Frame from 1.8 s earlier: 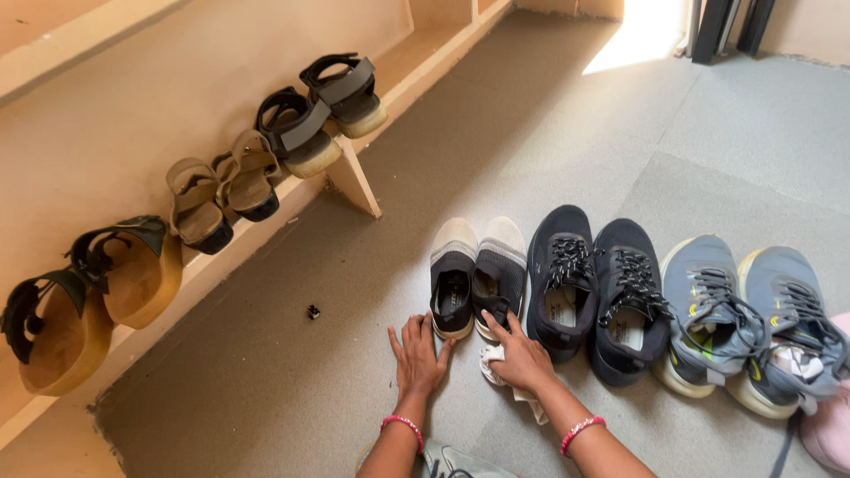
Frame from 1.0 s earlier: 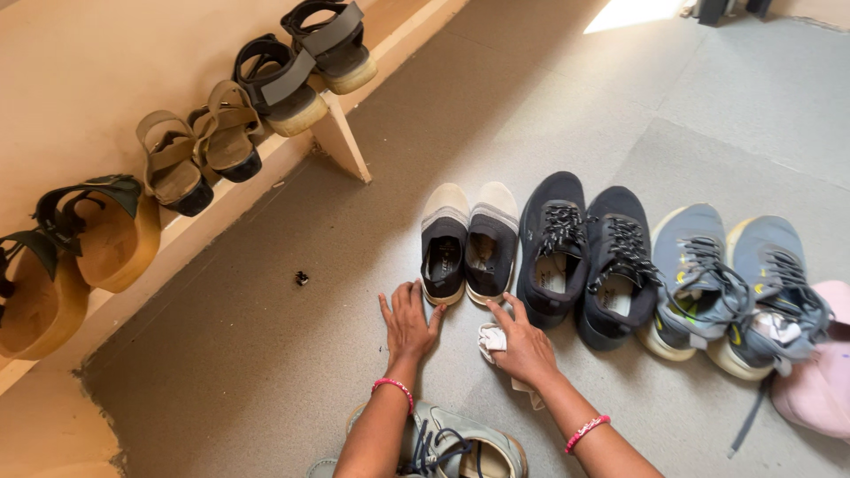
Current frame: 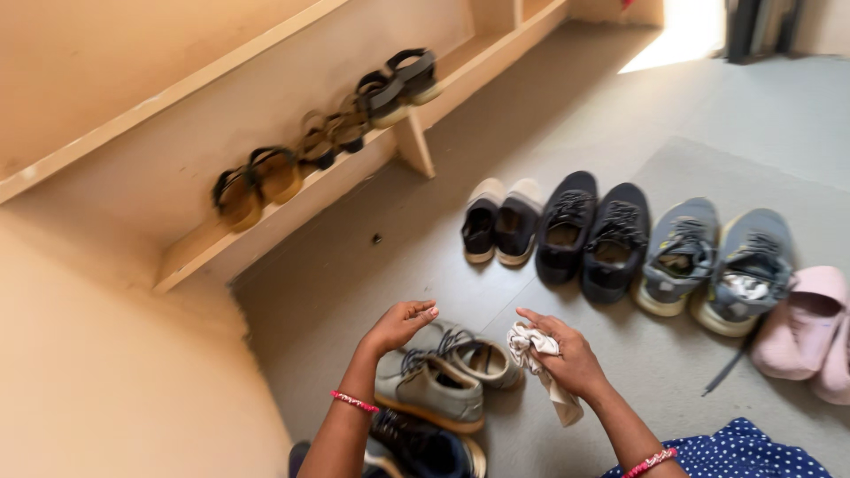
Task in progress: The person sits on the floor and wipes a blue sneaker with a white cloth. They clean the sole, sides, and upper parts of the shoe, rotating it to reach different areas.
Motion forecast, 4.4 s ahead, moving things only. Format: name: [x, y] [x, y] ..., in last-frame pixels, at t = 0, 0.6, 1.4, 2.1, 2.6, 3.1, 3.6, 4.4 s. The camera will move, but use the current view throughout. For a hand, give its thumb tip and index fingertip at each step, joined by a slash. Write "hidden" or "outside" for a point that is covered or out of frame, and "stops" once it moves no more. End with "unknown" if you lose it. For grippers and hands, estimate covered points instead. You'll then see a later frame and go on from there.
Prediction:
white cloth: [534, 351] [482, 439] [512, 439] [624, 400] [598, 380] [482, 443] [487, 426] [624, 367]
navy blue sneaker: hidden outside outside outside outside outside outside [554, 358]
navy blue sneaker: hidden outside outside [595, 364] [630, 351] stops
left hand: [436, 313]/[434, 303] [369, 402]/[346, 360] [358, 363]/[336, 336] [574, 252]/[528, 225] [498, 303]/[479, 278] [358, 410]/[346, 381] [372, 389]/[368, 372] [490, 232]/[484, 240]
right hand: [529, 350]/[519, 312] [475, 448]/[442, 403] [507, 440]/[481, 402] [629, 371]/[627, 343] [596, 355]/[594, 329] [472, 441]/[453, 403] [477, 426]/[459, 386] [634, 345]/[641, 323]

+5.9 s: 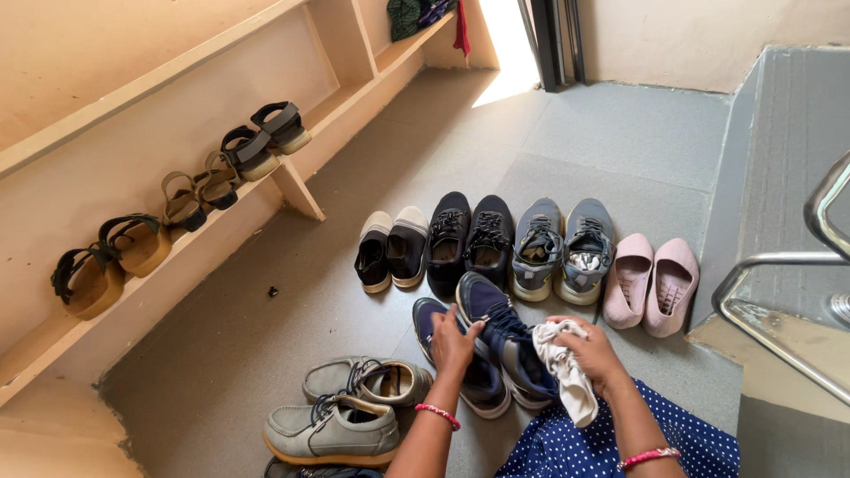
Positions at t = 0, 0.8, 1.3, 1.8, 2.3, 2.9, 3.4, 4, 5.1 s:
white cloth: [564, 365] [535, 406] [512, 406] [474, 411] [479, 442] [469, 412] [571, 443] outside outside
navy blue sneaker: [507, 339] [496, 351] [466, 365] [439, 355] [440, 357] [464, 356] [539, 299] [801, 321] outside
navy blue sneaker: [458, 361] [451, 359] [398, 372] [393, 366] [392, 372] [374, 436] stops
grey lace-up moccasin shoe: [368, 381] [368, 381] [319, 361] [297, 393] stops
left hand: [484, 325]/[452, 305] [450, 379]/[432, 352] [379, 386]/[373, 380] [399, 388]/[389, 372] [405, 388]/[394, 375] [409, 348]/[406, 348] [504, 302]/[546, 303] [747, 409]/[696, 254] [810, 422]/[801, 255]
right hand: [556, 341]/[548, 323] [518, 378]/[518, 384] [502, 380]/[497, 386] [464, 386]/[458, 372] [462, 431]/[458, 396] [463, 406]/[473, 369] [575, 450]/[561, 391] outside outside

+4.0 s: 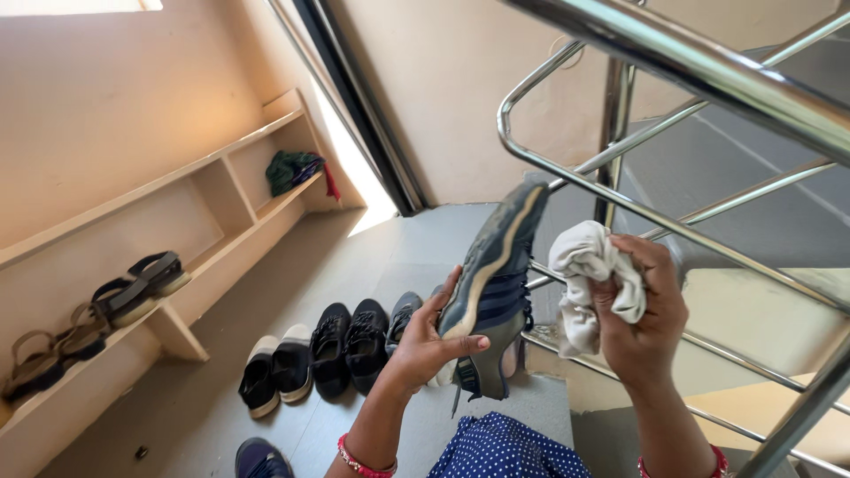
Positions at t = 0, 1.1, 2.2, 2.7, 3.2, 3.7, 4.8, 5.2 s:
white cloth: [588, 276] [571, 289] [572, 362] hidden hidden hidden [587, 280] [585, 279]
navy blue sneaker: [494, 285] [541, 268] [562, 301] [571, 300] [568, 303] [577, 274] [549, 302] [539, 293]
left hand: [490, 346]/[460, 270] [525, 345]/[498, 255] [527, 354]/[525, 274] [605, 375]/[577, 289] [605, 361]/[569, 275] [590, 319]/[518, 224] [550, 308]/[532, 258] [532, 307]/[530, 256]
right hand: [598, 276]/[620, 245] [564, 299]/[569, 274] [586, 310]/[566, 281] [594, 283]/[583, 275] [587, 283]/[577, 274] [548, 297]/[605, 253] [561, 286]/[578, 265] [568, 288]/[581, 266]

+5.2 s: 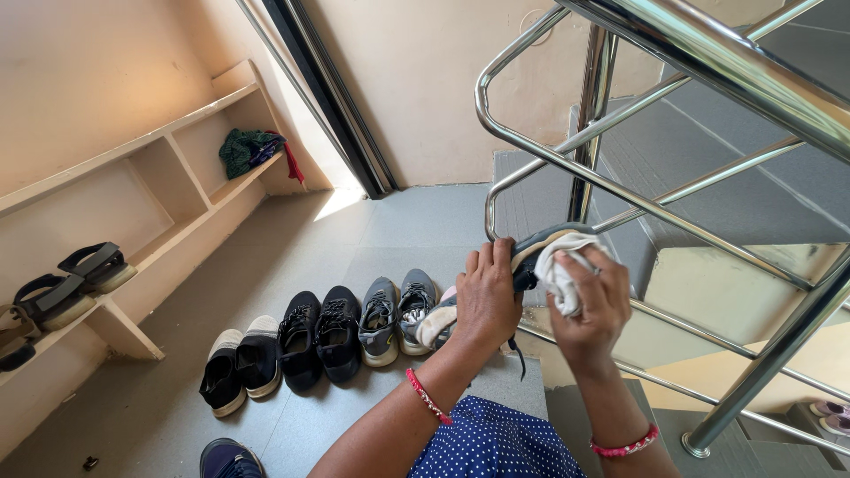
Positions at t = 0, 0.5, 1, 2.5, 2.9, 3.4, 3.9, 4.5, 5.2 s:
white cloth: [568, 267] [585, 256] [589, 256] [615, 254] [602, 257] [583, 258] [577, 262] [599, 258] [624, 253]
navy blue sneaker: [521, 281] [518, 280] [525, 276] [540, 272] [536, 274] [531, 276] [529, 278] [534, 278] [539, 278]
left hand: [513, 296]/[511, 244] [501, 284]/[509, 239] [509, 282]/[518, 235] [522, 279]/[534, 233] [524, 281]/[532, 234] [520, 277]/[526, 233] [517, 280]/[523, 234] [518, 282]/[527, 237] [521, 293]/[528, 240]
right hand: [551, 276]/[565, 253] [560, 275]/[573, 244] [565, 269]/[584, 239] [581, 267]/[594, 246] [565, 268]/[573, 252] [554, 278]/[566, 256] [554, 281]/[566, 259] [560, 275]/[569, 260] [591, 263]/[601, 254]

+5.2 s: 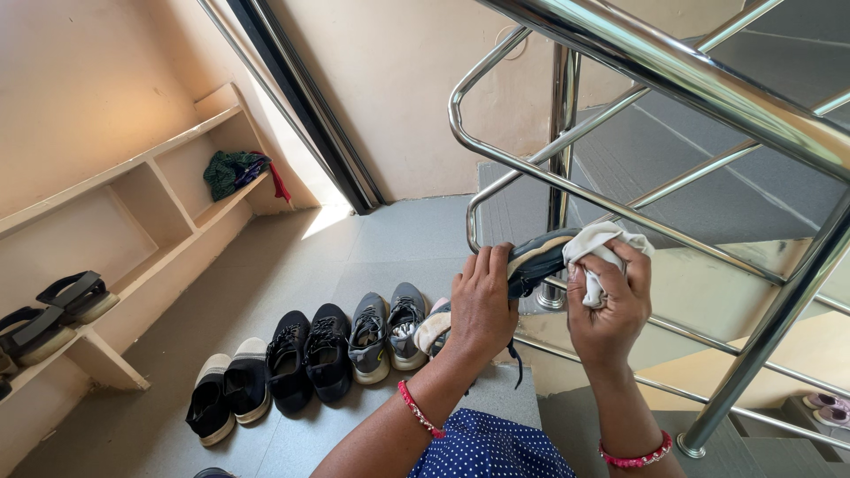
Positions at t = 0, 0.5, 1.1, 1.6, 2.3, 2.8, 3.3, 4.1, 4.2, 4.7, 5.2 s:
white cloth: [600, 256] [587, 263] [598, 259] [594, 263] [586, 260] [595, 270] [590, 289] [588, 303] [586, 309] [577, 268] [586, 262]
navy blue sneaker: [521, 284] [522, 292] [522, 291] [522, 291] [511, 285] [517, 292] [520, 310] [521, 317] [519, 315] [515, 310] [523, 313]
left hand: [504, 300]/[508, 248] [507, 305]/[508, 250] [506, 305]/[508, 253] [508, 305]/[506, 249] [489, 294]/[501, 248] [499, 306]/[504, 255] [508, 306]/[502, 255] [520, 298]/[506, 255] [519, 293]/[504, 252] stops
right hand: [570, 267]/[578, 258] [562, 276]/[571, 266] [567, 269]/[578, 259] [552, 274]/[564, 263] [554, 275]/[561, 262] [578, 269]/[586, 257] [589, 264]/[592, 254] [585, 266]/[587, 258] [577, 269]/[579, 263] [557, 285]/[559, 258] [557, 280]/[562, 260]

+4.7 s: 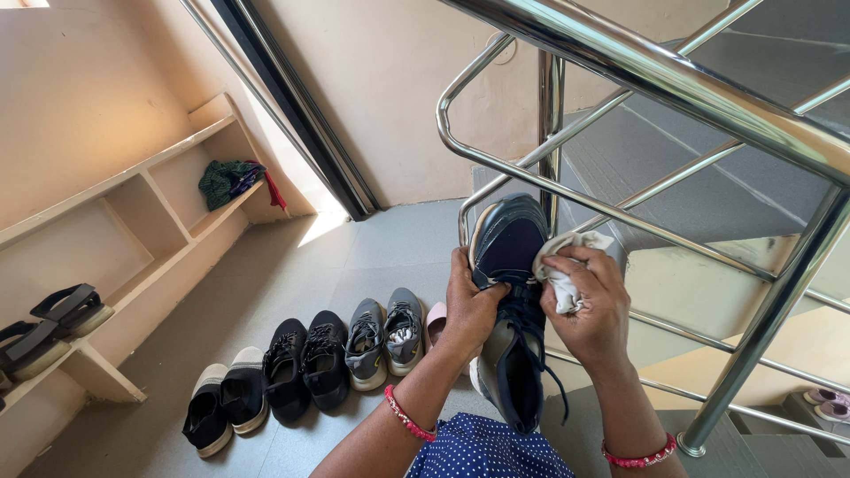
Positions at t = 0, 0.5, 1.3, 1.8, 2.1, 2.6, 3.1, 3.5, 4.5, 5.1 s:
white cloth: [568, 268] [577, 262] [571, 268] [578, 262] [573, 268] [579, 266] [583, 265] [559, 273] [546, 279] [557, 276]
navy blue sneaker: [509, 312] [517, 315] [518, 317] [519, 318] [521, 319] [524, 325] [524, 327] [521, 328] [517, 330] [513, 326]
left hand: [508, 286]/[486, 251] [514, 289]/[492, 252] [514, 289]/[493, 254] [518, 291]/[496, 254] [521, 295]/[499, 254] [523, 301]/[503, 259] [521, 308]/[503, 263] [520, 306]/[498, 260] [515, 306]/[495, 261] [513, 298]/[488, 256]
right hand: [548, 285]/[550, 259] [549, 281]/[553, 261] [544, 287]/[547, 267] [554, 279]/[558, 257] [548, 284]/[551, 263] [554, 281]/[559, 260] [555, 281]/[559, 259] [534, 293]/[532, 270] [519, 303]/[514, 280] [536, 299]/[530, 278]

